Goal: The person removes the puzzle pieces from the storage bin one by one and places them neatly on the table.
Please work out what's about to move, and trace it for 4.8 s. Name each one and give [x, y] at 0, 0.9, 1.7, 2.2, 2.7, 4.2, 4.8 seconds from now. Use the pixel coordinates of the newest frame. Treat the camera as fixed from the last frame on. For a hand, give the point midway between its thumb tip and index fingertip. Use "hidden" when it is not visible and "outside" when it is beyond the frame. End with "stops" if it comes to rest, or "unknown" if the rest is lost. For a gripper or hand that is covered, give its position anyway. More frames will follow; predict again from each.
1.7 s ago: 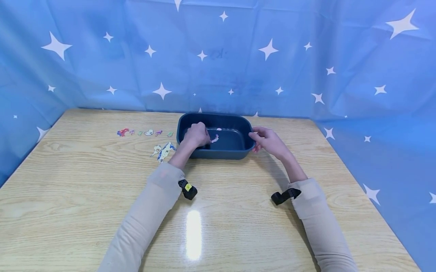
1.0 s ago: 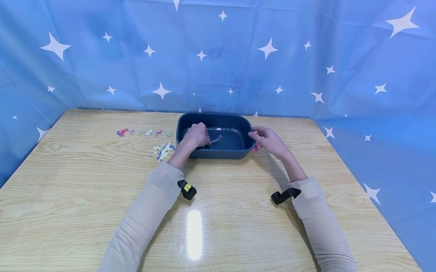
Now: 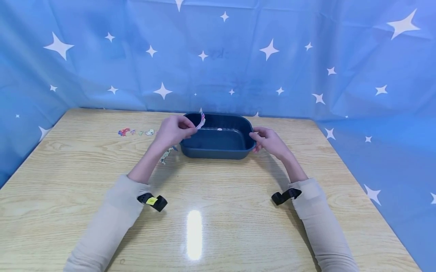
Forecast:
curved purple and pink puzzle piece: [202, 121] [155, 138] [149, 147] stops
left hand: [201, 130] [156, 146] [149, 153] [156, 139] [178, 128] [227, 128] [226, 134]

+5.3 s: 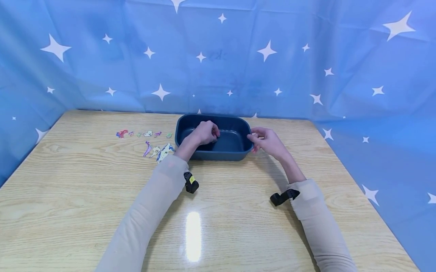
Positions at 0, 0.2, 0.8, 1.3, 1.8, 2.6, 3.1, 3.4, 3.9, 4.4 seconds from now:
left hand: [221, 137] [222, 137] [220, 140] [225, 141] [224, 141] [220, 145] [221, 142] [220, 135] [196, 124] [163, 132]

